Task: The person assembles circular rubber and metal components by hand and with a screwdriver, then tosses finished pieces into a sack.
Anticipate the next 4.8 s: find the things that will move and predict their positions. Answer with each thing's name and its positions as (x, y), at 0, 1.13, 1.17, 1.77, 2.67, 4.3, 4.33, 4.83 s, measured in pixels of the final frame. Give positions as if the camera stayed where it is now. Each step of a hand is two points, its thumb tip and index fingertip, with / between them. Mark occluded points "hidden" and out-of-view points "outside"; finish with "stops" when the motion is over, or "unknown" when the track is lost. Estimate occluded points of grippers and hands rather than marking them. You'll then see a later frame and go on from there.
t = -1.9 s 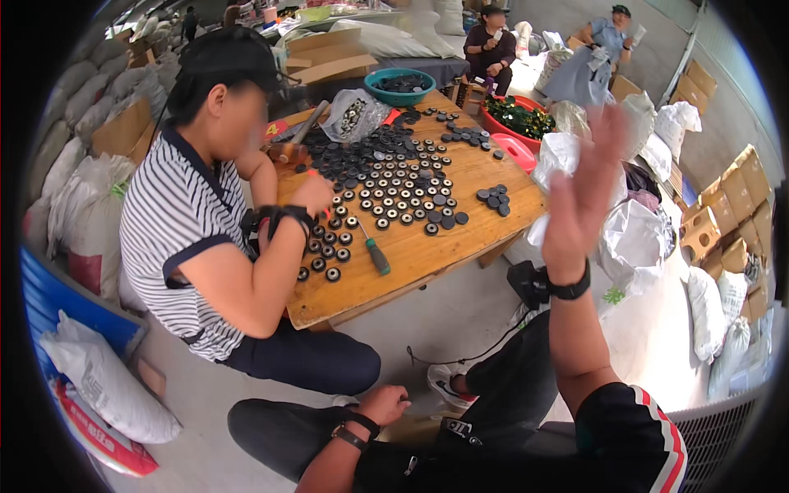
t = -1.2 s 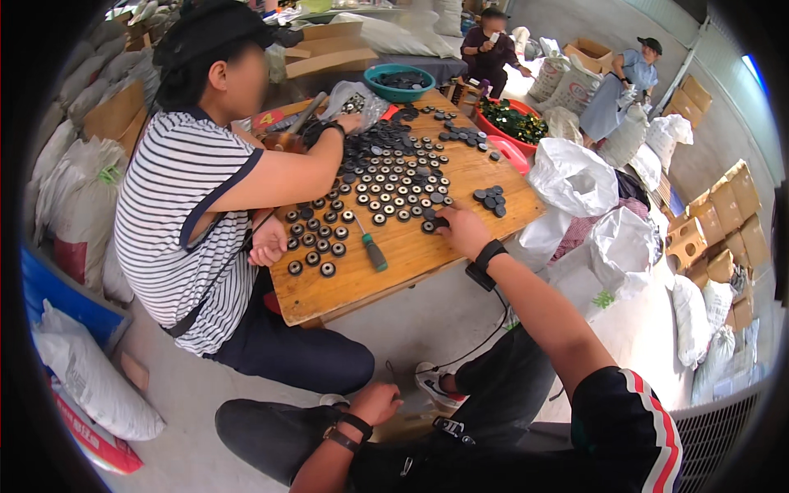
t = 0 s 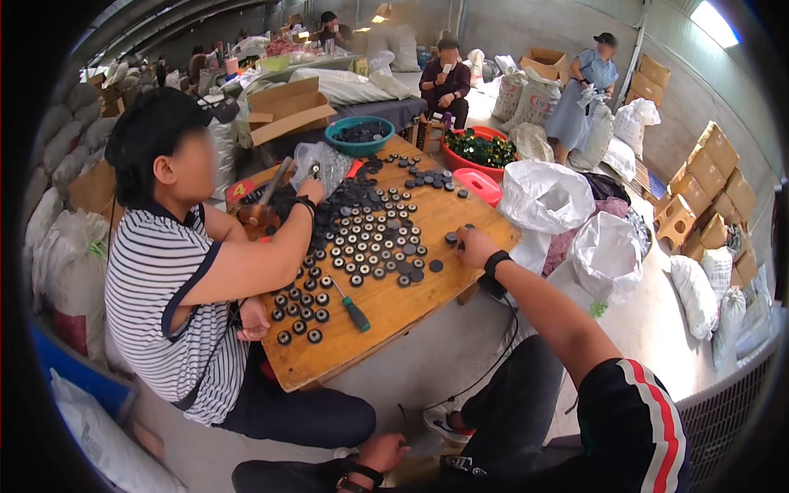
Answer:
handful of black round wheels: (457, 240) hidden hidden hidden (393, 428) (403, 425) (399, 428) (390, 417)
black round wheel: hidden hidden hidden hidden hidden (424, 417) (420, 419) (406, 399)
left hand: (409, 449)/(404, 442) (365, 415)/(393, 419) (362, 416)/(387, 420) (393, 418)/(394, 422) (407, 428)/(398, 424) (416, 429)/(406, 426) (415, 428)/(404, 424) (404, 411)/(395, 403)
right hand: (461, 247)/(459, 238) (396, 443)/(391, 437) (395, 446)/(389, 439) (403, 423)/(400, 416) (509, 365)/(518, 351) (431, 432)/(420, 416) (426, 432)/(415, 416) (411, 404)/(403, 397)

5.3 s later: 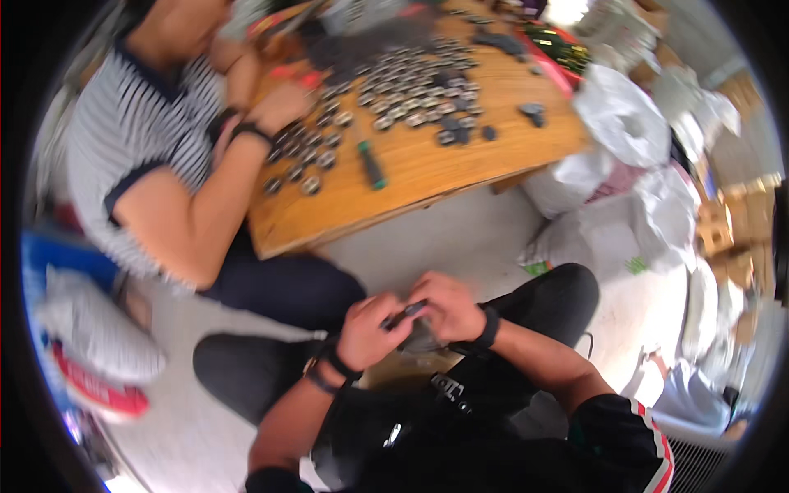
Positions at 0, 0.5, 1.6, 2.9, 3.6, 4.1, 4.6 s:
handful of black round wheels: (392, 322) hidden hidden (356, 336) (360, 336) (348, 337) (361, 333)
black round wheel: (415, 307) hidden hidden (383, 325) (391, 326) (569, 201) hidden
left hand: (405, 321)/(393, 317) (364, 307)/(355, 301) (363, 317)/(356, 320) (387, 337)/(377, 313) (387, 338)/(379, 316) (370, 338)/(368, 314) (361, 323)/(372, 323)
right hand: (415, 312)/(408, 305) (380, 314)/(378, 305) (383, 329)/(373, 316) (425, 319)/(413, 324) (415, 311)/(400, 311) (582, 212)/(569, 201) (442, 302)/(426, 290)

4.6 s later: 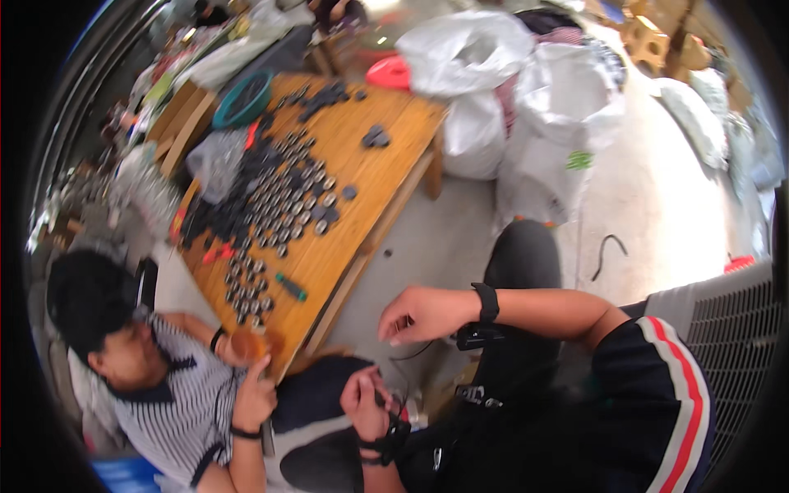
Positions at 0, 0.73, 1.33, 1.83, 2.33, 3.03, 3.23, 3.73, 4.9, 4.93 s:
handful of black round wheels: (372, 381) (380, 369) hidden hidden hidden (405, 418) (412, 416) outside outside outside
black binder clip: hidden hidden hidden (488, 276) (446, 350) (454, 351) (446, 353) outside (554, 458) (554, 458)
left hand: (362, 376)/(375, 371) (401, 362)/(396, 348) (465, 297)/(451, 264) (496, 298)/(484, 278) (418, 390)/(438, 378) (461, 407)/(431, 385) (442, 400)/(421, 384) outside outside outside
right hand: (397, 333)/(382, 332) (321, 304)/(311, 305) unknown

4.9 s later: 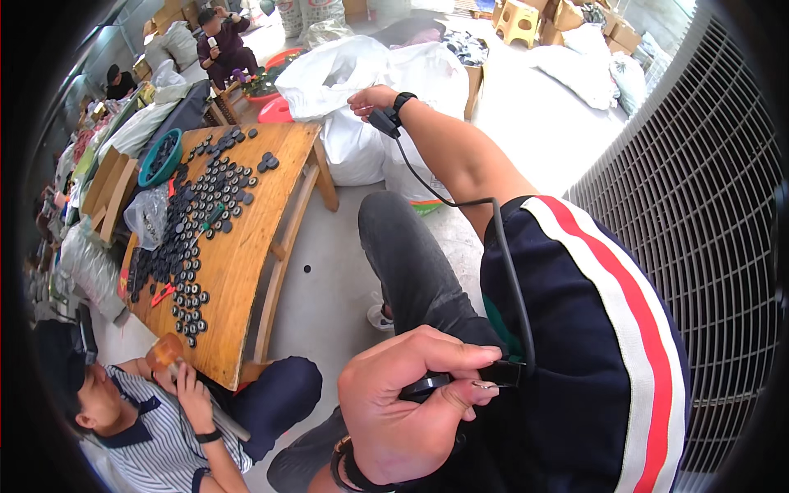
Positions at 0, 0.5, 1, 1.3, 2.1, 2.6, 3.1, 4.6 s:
handful of black round wheels: (425, 386) (439, 361) (272, 360) (268, 347) hidden hidden (264, 366) hidden
black round wheel: hidden hidden hidden hidden (283, 315) (266, 323) (265, 333) (366, 81)
black binder clip: (502, 375) (514, 366) (449, 251) stops
left hand: (480, 372)/(483, 355) (486, 366)/(510, 335) (229, 341)/(263, 324) (223, 339)/(244, 314) (272, 321)/(268, 315) (275, 331)/(256, 327) (279, 345)/(250, 330) (268, 329)/(262, 321)
right hand: (347, 101)/(347, 103) (345, 103)/(343, 106) (284, 295)/(269, 298) (281, 339)/(259, 333) (289, 314)/(269, 302) (277, 324)/(266, 307) (267, 279)/(261, 283) (258, 246)/(253, 244)

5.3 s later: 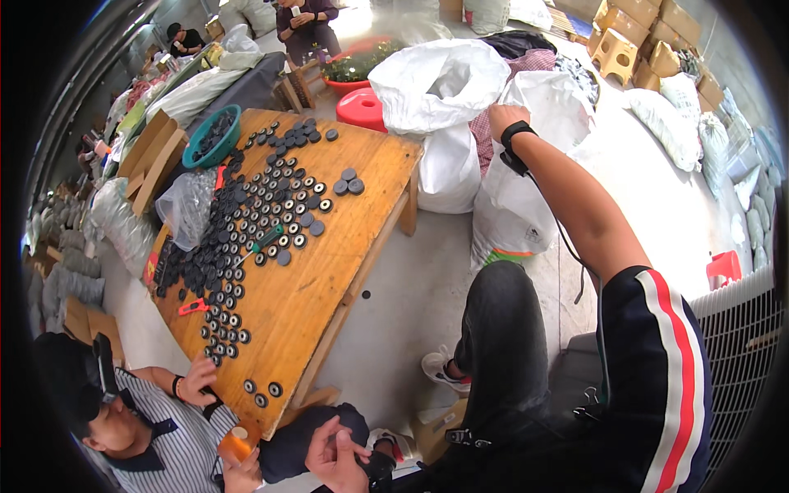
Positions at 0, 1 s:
left hand: (344, 432)/(338, 419) (285, 438)/(326, 398)
right hand: (500, 120)/(499, 117) (399, 315)/(374, 310)

